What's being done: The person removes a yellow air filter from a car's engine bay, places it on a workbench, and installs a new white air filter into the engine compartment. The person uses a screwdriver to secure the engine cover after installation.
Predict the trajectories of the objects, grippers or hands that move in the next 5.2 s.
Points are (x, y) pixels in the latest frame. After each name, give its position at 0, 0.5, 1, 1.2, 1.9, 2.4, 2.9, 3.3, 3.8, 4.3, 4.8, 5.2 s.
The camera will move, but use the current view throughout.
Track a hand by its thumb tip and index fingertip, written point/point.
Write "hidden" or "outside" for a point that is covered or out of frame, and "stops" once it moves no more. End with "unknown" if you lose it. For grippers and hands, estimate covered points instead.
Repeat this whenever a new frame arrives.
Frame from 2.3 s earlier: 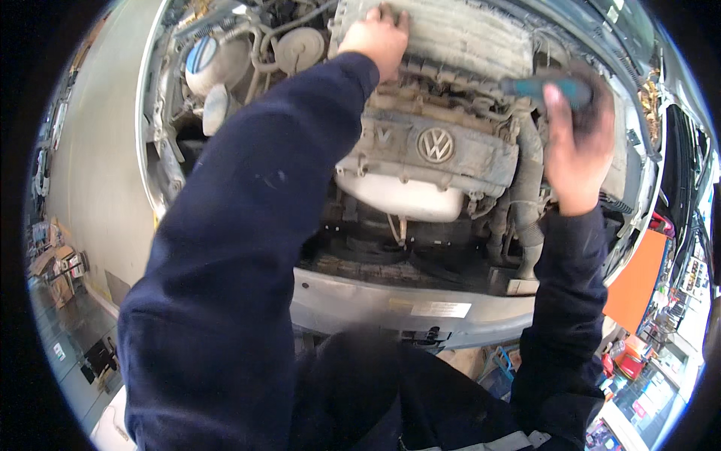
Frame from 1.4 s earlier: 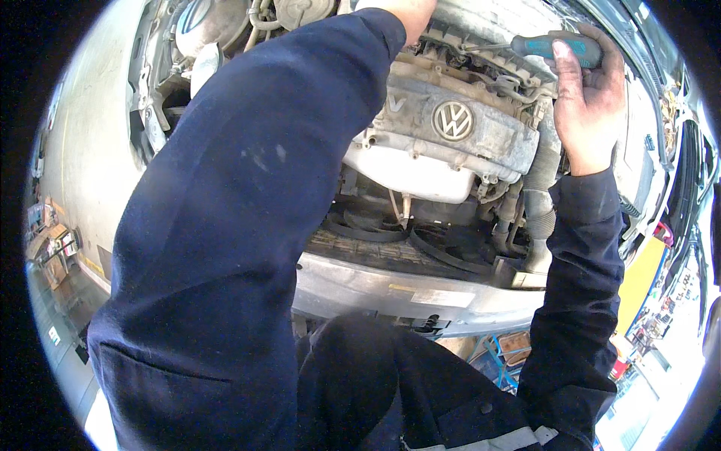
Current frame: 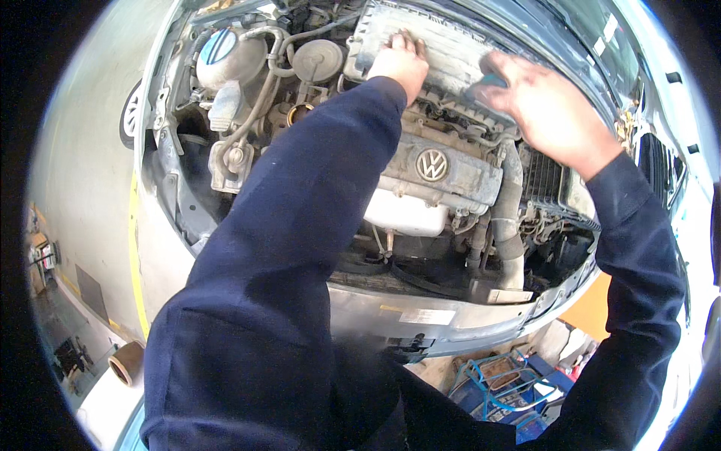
right hand: (500, 98)/(486, 77) (504, 91)/(506, 84) (500, 82)/(511, 86) (514, 108)/(497, 95) (507, 94)/(503, 79) (506, 100)/(490, 83) (494, 94)/(500, 87) (502, 94)/(513, 91) (495, 90)/(506, 78) (493, 87)/(493, 71) (486, 88)/(499, 87) (487, 84)/(517, 89)

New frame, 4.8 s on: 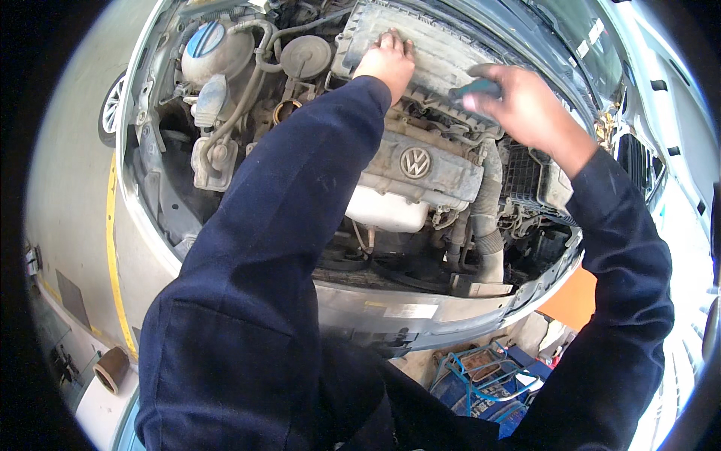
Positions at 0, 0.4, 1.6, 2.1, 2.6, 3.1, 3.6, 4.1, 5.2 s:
teal-handled screwdriver: (460, 92) (466, 95) (525, 135) (524, 147) (523, 144) (520, 117) (509, 104) (507, 101) (530, 133)
left hand: (396, 66)/(406, 38) (396, 65)/(406, 37) (388, 62)/(401, 36) (388, 62)/(401, 36) (386, 72)/(399, 39) (384, 87)/(399, 40) (384, 86)/(400, 39) (386, 73)/(400, 39) (392, 71)/(402, 39)
right hand: (472, 90)/(485, 89) (474, 85)/(501, 90) (538, 135)/(549, 129) (539, 145)/(549, 144) (540, 145)/(549, 144) (524, 104)/(538, 103) (515, 93)/(530, 86) (513, 85)/(527, 78) (560, 120)/(553, 132)

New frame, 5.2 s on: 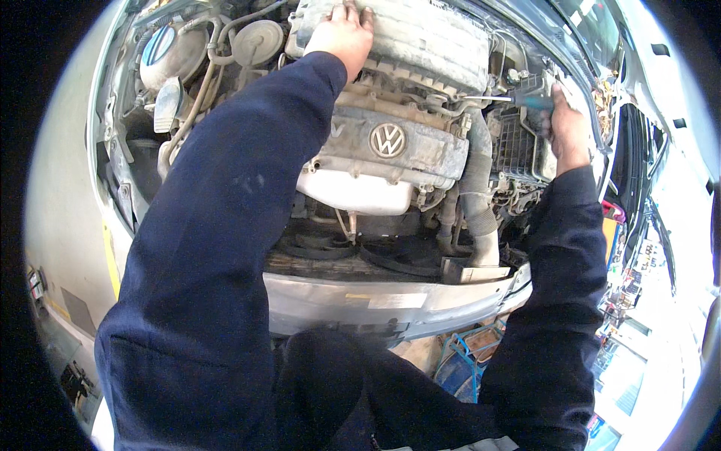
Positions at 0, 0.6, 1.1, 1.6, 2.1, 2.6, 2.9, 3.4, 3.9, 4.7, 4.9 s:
teal-handled screwdriver: (519, 99) (515, 134) (502, 142) (526, 121) (517, 135) (516, 129) (516, 122) (519, 109) (519, 109) (518, 107) (529, 111)
left hand: (355, 44)/(363, 9) (353, 38)/(364, 7) (357, 42)/(363, 12) (361, 42)/(366, 7) (474, 112)/(481, 112) (473, 104)/(481, 104) (472, 104)/(479, 103) (474, 103)/(481, 101) (474, 104)/(480, 101) (496, 99)/(504, 99) (525, 97)/(529, 101)
right hand: (552, 84)/(546, 98) (548, 140)/(534, 143) (530, 154)/(519, 158) (537, 120)/(553, 116) (535, 152)/(549, 146) (532, 145)/(547, 138) (534, 143)/(547, 125) (541, 123)/(540, 100) (546, 124)/(532, 105) (543, 107)/(549, 108) (558, 130)/(554, 96)

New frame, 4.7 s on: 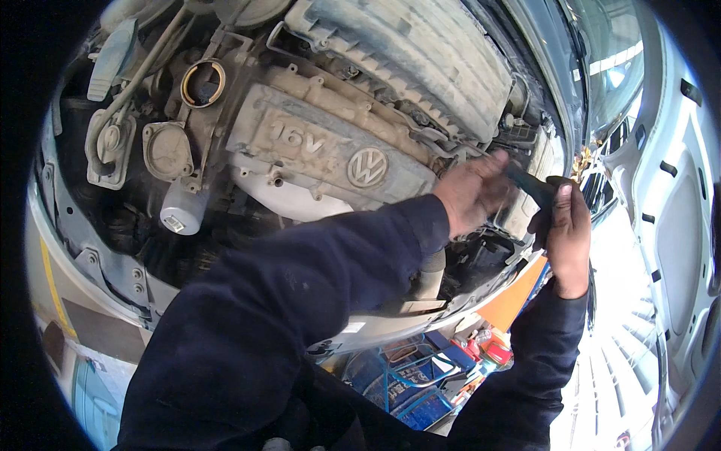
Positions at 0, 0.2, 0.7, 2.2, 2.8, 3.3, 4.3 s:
teal-handled screwdriver: (518, 176) (531, 189) (529, 184) (510, 163) (519, 158) (510, 155) (506, 151)
left hand: (499, 159)/(506, 161) (532, 173)/(532, 175) (530, 167)/(533, 175) unknown
right hand: (546, 191)/(547, 188) (553, 223)/(565, 192) (557, 204)/(559, 201) (536, 176)/(546, 153) (545, 148)/(543, 154) (538, 153)/(543, 148) (534, 146)/(539, 143)

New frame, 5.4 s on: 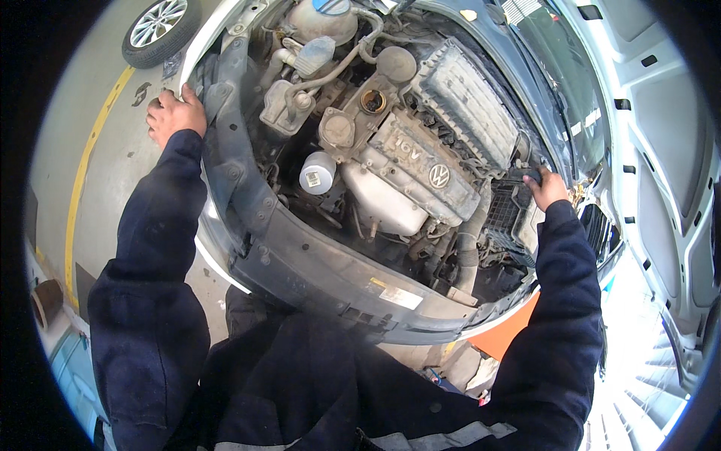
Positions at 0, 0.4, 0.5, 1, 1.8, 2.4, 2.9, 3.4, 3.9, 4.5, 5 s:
teal-handled screwdriver: (513, 176) (522, 148) (501, 128) (472, 113) (481, 118) (469, 101) (462, 95) (466, 98) (466, 95) (465, 100) (471, 102)
right hand: (525, 178)/(536, 171) (532, 153)/(541, 146) (518, 137)/(527, 132) (487, 119)/(498, 114) (502, 120)/(506, 127) (494, 108)/(491, 90) (483, 97)/(484, 85) (487, 86)/(496, 89) (487, 93)/(489, 91) (483, 89)/(493, 97) (484, 90)/(494, 104)

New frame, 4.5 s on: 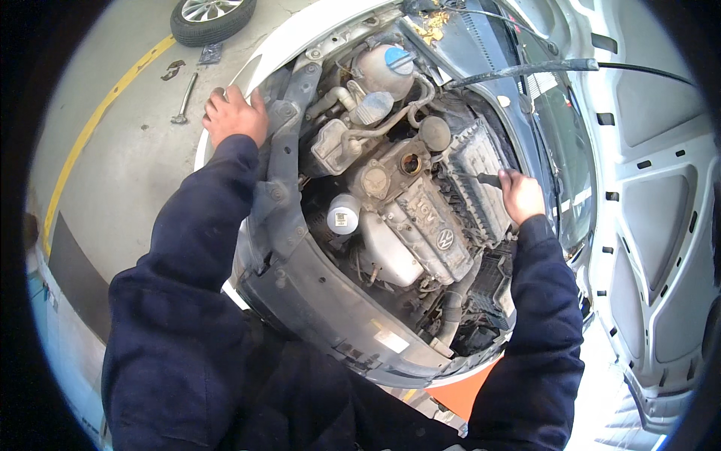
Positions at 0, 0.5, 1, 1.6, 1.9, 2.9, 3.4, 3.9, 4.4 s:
right hand: (503, 172)/(508, 179) (503, 173)/(506, 185) (501, 170)/(506, 182) (500, 187)/(501, 170) (506, 173)/(511, 179) (503, 187)/(502, 174) (503, 182)/(506, 182) (500, 170)/(507, 186) (493, 189)/(499, 176)

